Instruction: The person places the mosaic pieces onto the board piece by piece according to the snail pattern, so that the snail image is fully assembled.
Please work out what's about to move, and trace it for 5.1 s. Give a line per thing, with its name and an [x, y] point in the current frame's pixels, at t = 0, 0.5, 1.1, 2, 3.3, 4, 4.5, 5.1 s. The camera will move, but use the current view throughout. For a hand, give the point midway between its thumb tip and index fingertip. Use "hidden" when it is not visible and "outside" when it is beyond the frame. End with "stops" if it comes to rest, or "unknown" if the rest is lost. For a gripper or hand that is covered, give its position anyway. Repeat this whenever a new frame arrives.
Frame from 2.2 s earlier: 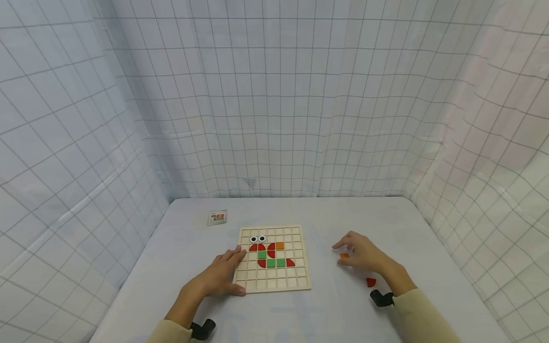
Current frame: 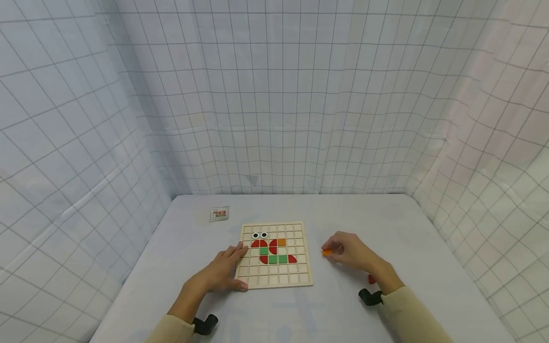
orange square tile: [327, 252] [312, 251] [294, 251] [284, 250] stops
right hand: [317, 254] [303, 250] [286, 250] [277, 253] [289, 252] [328, 254] [346, 259] [358, 266]

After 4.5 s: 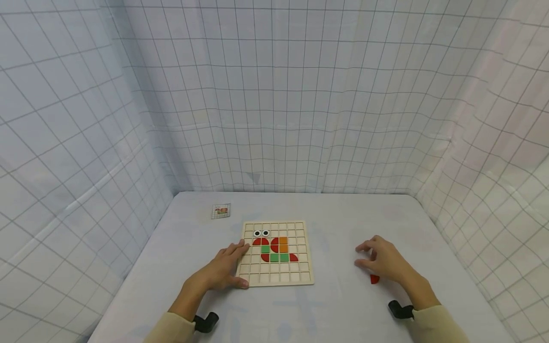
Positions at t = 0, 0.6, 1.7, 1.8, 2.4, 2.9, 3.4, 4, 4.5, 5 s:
red quarter-circle tile: hidden [371, 263] [361, 257] [358, 257] [345, 255] [328, 248] [310, 244] [295, 239] stops
right hand: [348, 259] [360, 265] [348, 262] [347, 261] [335, 257] [319, 249] [302, 243] [287, 239] stops

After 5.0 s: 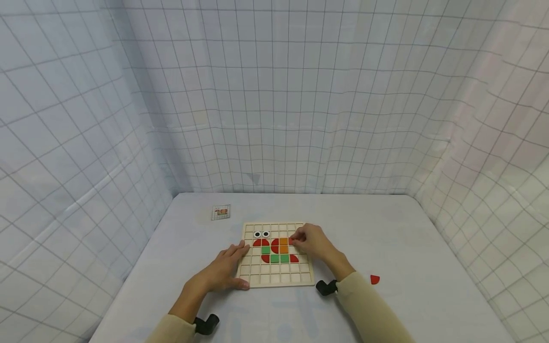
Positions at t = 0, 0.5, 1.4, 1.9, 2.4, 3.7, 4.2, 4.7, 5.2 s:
red quarter-circle tile: [375, 279] [375, 279] [375, 279] [375, 279] [375, 278] [354, 269] [343, 264] [329, 258] [315, 252]
right hand: [284, 242] [288, 244] [323, 261] [353, 274] [361, 279] [343, 270] [333, 266] [320, 259] [305, 253]

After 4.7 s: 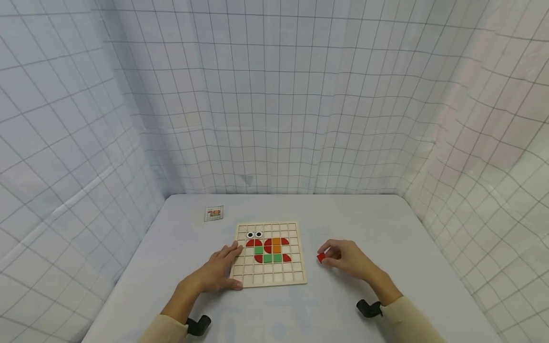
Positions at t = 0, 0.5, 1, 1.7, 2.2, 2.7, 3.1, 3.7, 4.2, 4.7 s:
red quarter-circle tile: [321, 256] [307, 251] [293, 247] [288, 246] stops
right hand: [312, 258] [298, 252] [284, 248] [279, 248] [278, 247] [276, 248] [275, 248] [276, 250] [277, 249] [282, 247]

